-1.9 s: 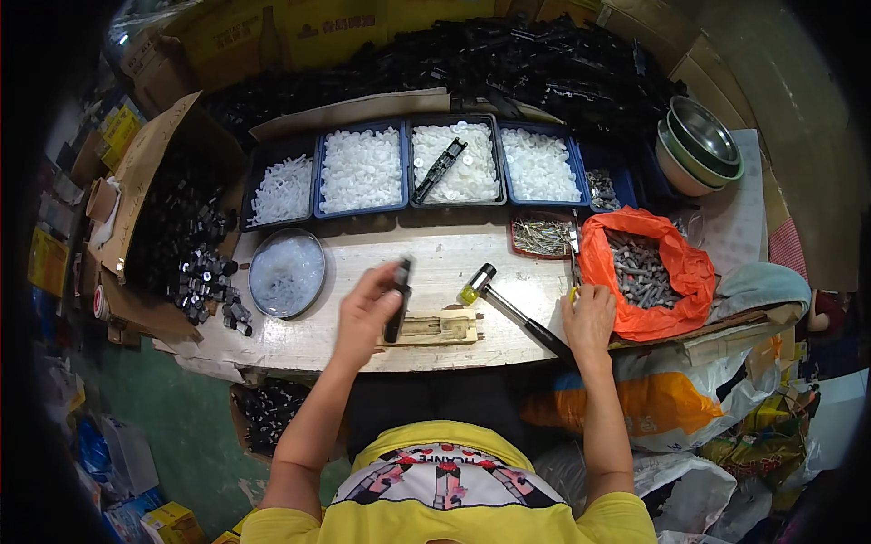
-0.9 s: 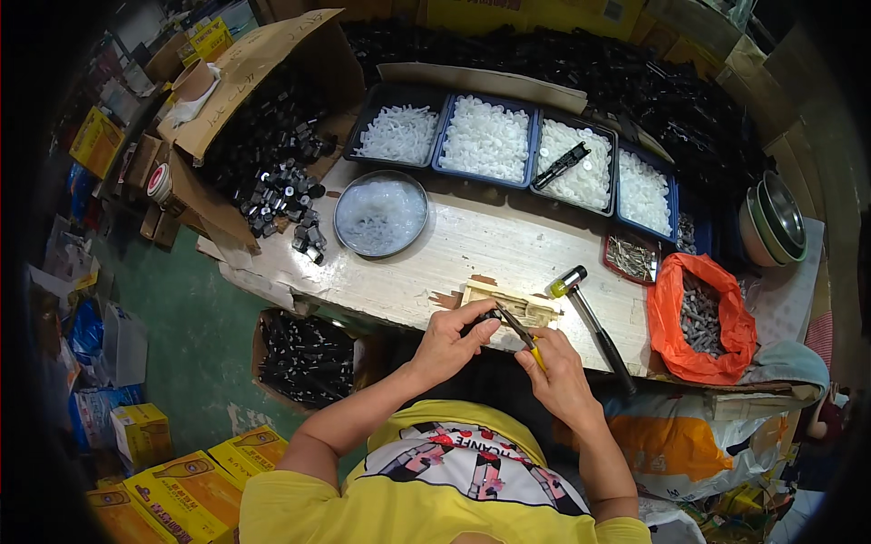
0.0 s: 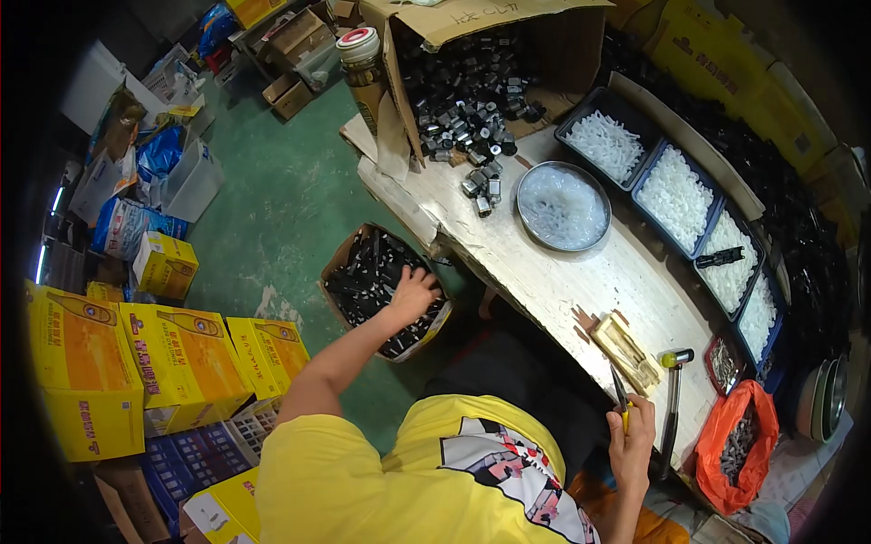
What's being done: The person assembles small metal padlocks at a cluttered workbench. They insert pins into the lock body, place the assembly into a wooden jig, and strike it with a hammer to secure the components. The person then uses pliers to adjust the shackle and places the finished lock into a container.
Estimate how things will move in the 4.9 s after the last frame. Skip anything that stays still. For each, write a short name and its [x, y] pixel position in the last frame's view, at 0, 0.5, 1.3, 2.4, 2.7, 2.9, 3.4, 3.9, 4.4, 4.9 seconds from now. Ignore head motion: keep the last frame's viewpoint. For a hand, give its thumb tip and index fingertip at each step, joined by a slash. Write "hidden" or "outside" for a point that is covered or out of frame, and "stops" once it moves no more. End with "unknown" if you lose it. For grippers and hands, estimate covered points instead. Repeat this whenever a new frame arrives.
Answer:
yellow-handled pliers: [623, 403] [682, 404] [727, 410] stops
long black lock body: [719, 257] [719, 257] [719, 257] [626, 354] [624, 348] [627, 353] stops
small silver metal latch block: hidden hidden hidden [477, 213] [592, 309] [613, 336] [615, 338] [609, 334] stops
left hand: [431, 306]/[434, 294] [411, 297]/[408, 285] [467, 214]/[466, 198] [470, 222]/[468, 210] [576, 315]/[586, 299] [598, 339]/[614, 328] [596, 335]/[614, 329] [598, 327]/[597, 320] [679, 211]/[672, 200] [678, 184]/[683, 180]
right hand: [611, 413]/[623, 413] [670, 412]/[676, 414] [723, 281]/[729, 284] [607, 368]/[608, 338] [616, 355]/[624, 337] [637, 370]/[643, 359] [641, 371]/[645, 365] [662, 383]/[673, 368] [694, 388]/[701, 382] [708, 363]/[709, 360]

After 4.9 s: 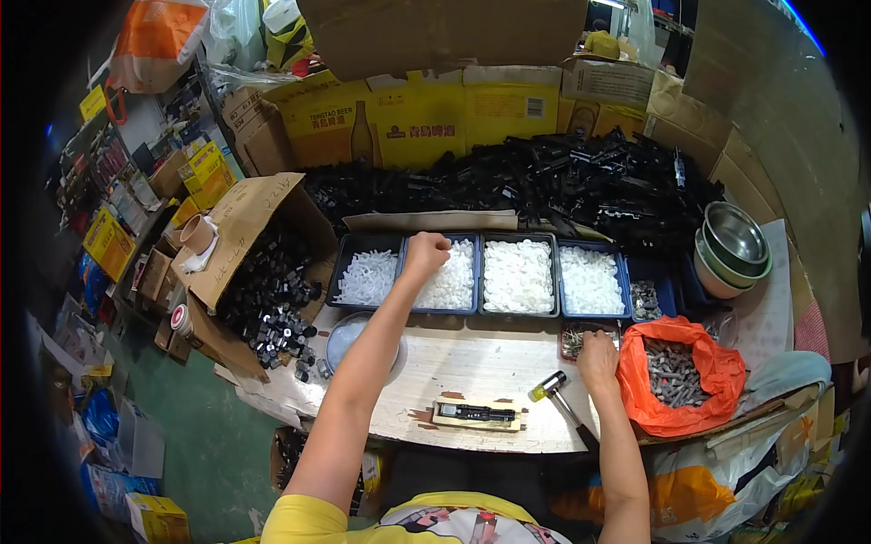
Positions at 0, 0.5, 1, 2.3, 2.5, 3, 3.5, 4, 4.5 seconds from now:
small white plastic gear: hidden [469, 362] [481, 400] hidden hidden hidden hidden hidden hidden
left hand: [444, 255]/[447, 247] [466, 365]/[469, 355] [480, 407]/[480, 388] [460, 410]/[466, 396] [461, 410]/[467, 396] [458, 411]/[463, 398] [466, 413]/[460, 401] [513, 286]/[511, 279] [522, 273]/[521, 272]
right hand: [587, 347]/[587, 344] [555, 366]/[555, 364] [489, 394]/[491, 392] [478, 409]/[473, 406] [482, 408]/[475, 405] [477, 410]/[472, 403] [543, 372]/[544, 371] [590, 351]/[589, 347] [591, 348]/[591, 343]

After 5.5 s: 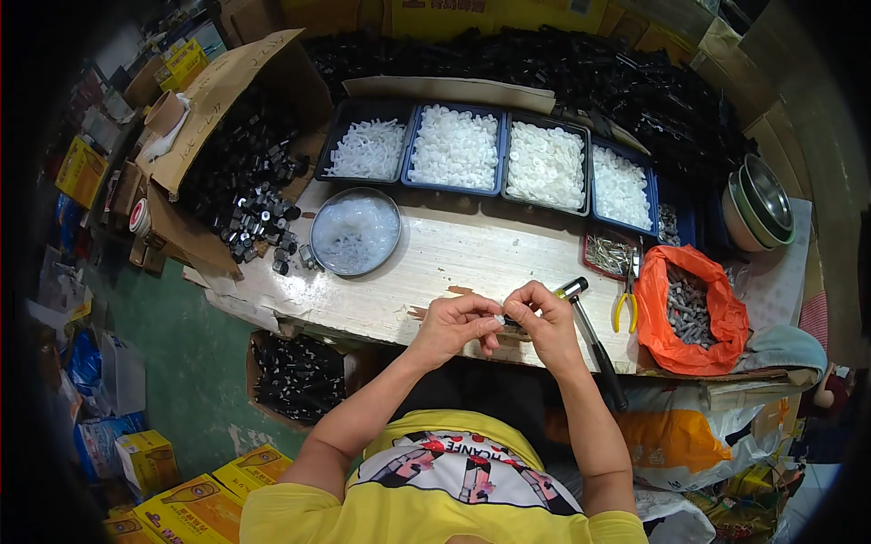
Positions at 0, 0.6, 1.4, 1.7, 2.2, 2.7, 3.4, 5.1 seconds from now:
small cream plastic gear: [498, 320] [491, 303] hidden hidden hidden hidden hidden hidden
left hand: [494, 322]/[501, 312] [481, 313]/[484, 298] [480, 325]/[482, 307] [471, 317]/[477, 306] [475, 323]/[479, 311] [586, 233]/[583, 220] [625, 189]/[623, 187] [472, 307]/[473, 299]
right hand: [507, 306]/[510, 309] [502, 319]/[503, 312] [499, 323]/[494, 316] [563, 301]/[559, 293] [511, 327]/[499, 315] [603, 267]/[606, 261] [604, 263]/[605, 260] [509, 323]/[511, 319]

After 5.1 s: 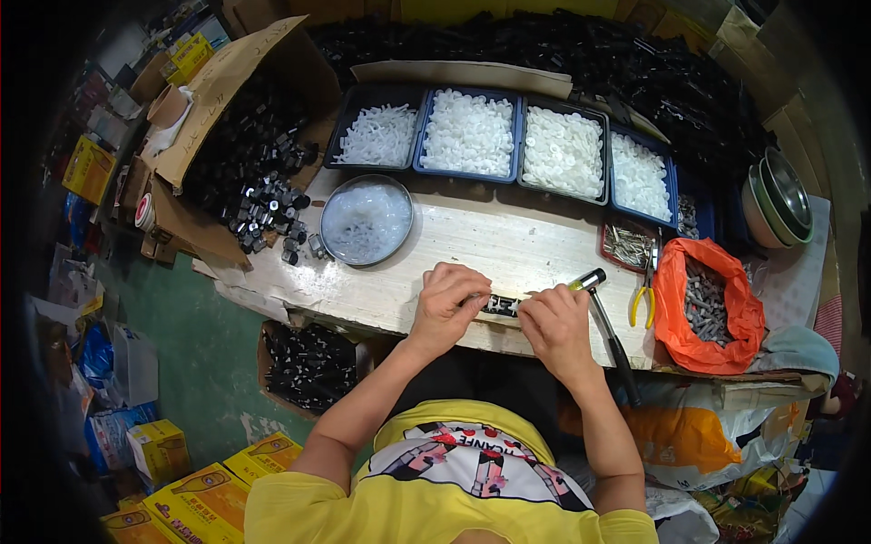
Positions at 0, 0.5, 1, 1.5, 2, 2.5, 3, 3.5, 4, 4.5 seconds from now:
small grey metal lever: hidden hidden hidden hidden hidden hidden hidden hidden [699, 307] [510, 298]
thin white plastic pin: hidden hidden hidden hidden hidden hidden hidden [333, 227] [328, 233] [437, 274]
left hand: [485, 298]/[487, 290] [493, 313]/[495, 307] [492, 313]/[493, 306] [503, 314]/[506, 306] [503, 314]/[504, 304] [356, 158]/[355, 153] [359, 136]/[357, 130] [326, 234]/[326, 225] [320, 236]/[322, 231] [428, 265]/[436, 251]
right hand: [523, 315]/[526, 311] [513, 312]/[515, 310] [513, 309]/[512, 308] [699, 309]/[707, 299] [694, 307]/[701, 304] [699, 304]/[704, 299] [702, 301]/[705, 300] [722, 300]/[718, 302] [715, 300]/[711, 299] [522, 309]/[519, 292]

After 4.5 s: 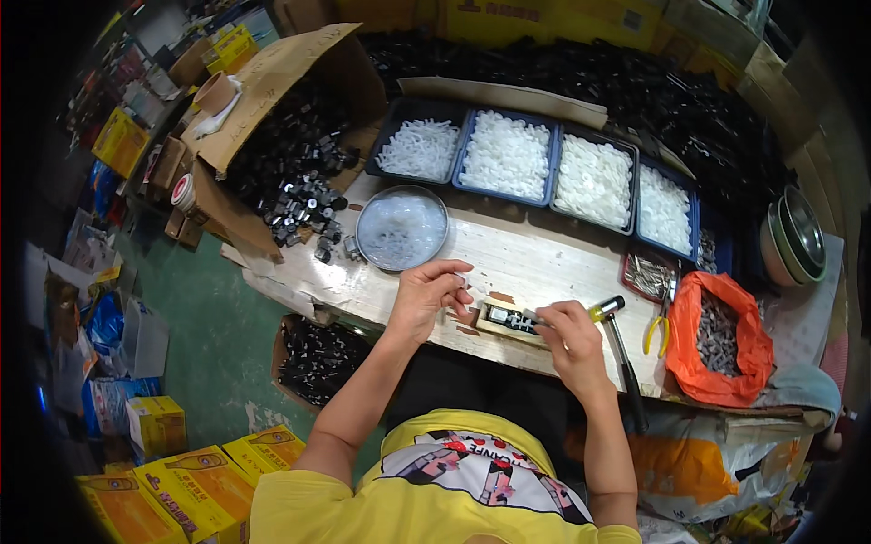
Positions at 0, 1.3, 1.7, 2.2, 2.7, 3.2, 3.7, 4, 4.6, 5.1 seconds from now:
small grey metal lever: [533, 317] [556, 332] [550, 332] [546, 332] [547, 330] [546, 331] [543, 332] [546, 331] [541, 332] [538, 334]
left hand: [459, 277]/[467, 265] [511, 324]/[514, 306] [520, 330]/[525, 312] [520, 331]/[525, 325] [522, 328]/[525, 320] [519, 331]/[525, 326] stops
right hand: [543, 328]/[543, 312] [568, 343]/[572, 330] [564, 343]/[566, 329] [560, 343]/[557, 329] [569, 345]/[561, 333] [571, 343]/[561, 332] [571, 348]/[559, 336] [574, 348]/[564, 335] [570, 346]/[559, 340] [565, 342]/[554, 339]

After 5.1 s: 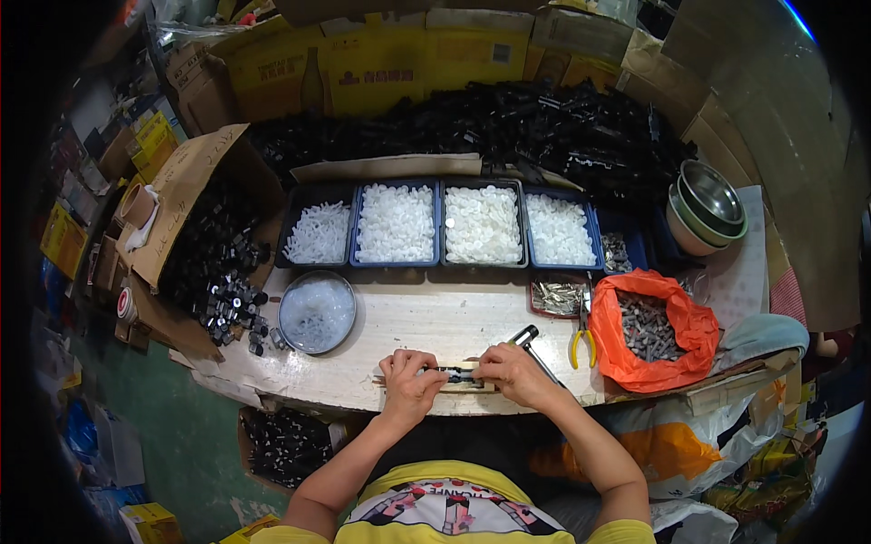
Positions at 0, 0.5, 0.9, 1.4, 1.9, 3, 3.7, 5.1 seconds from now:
right hand: [492, 378]/[480, 378] [494, 378]/[476, 374] [492, 379]/[471, 375] [491, 377]/[470, 374] [491, 379]/[470, 374] [493, 379]/[471, 374] [494, 378]/[472, 374] [481, 287]/[471, 284]

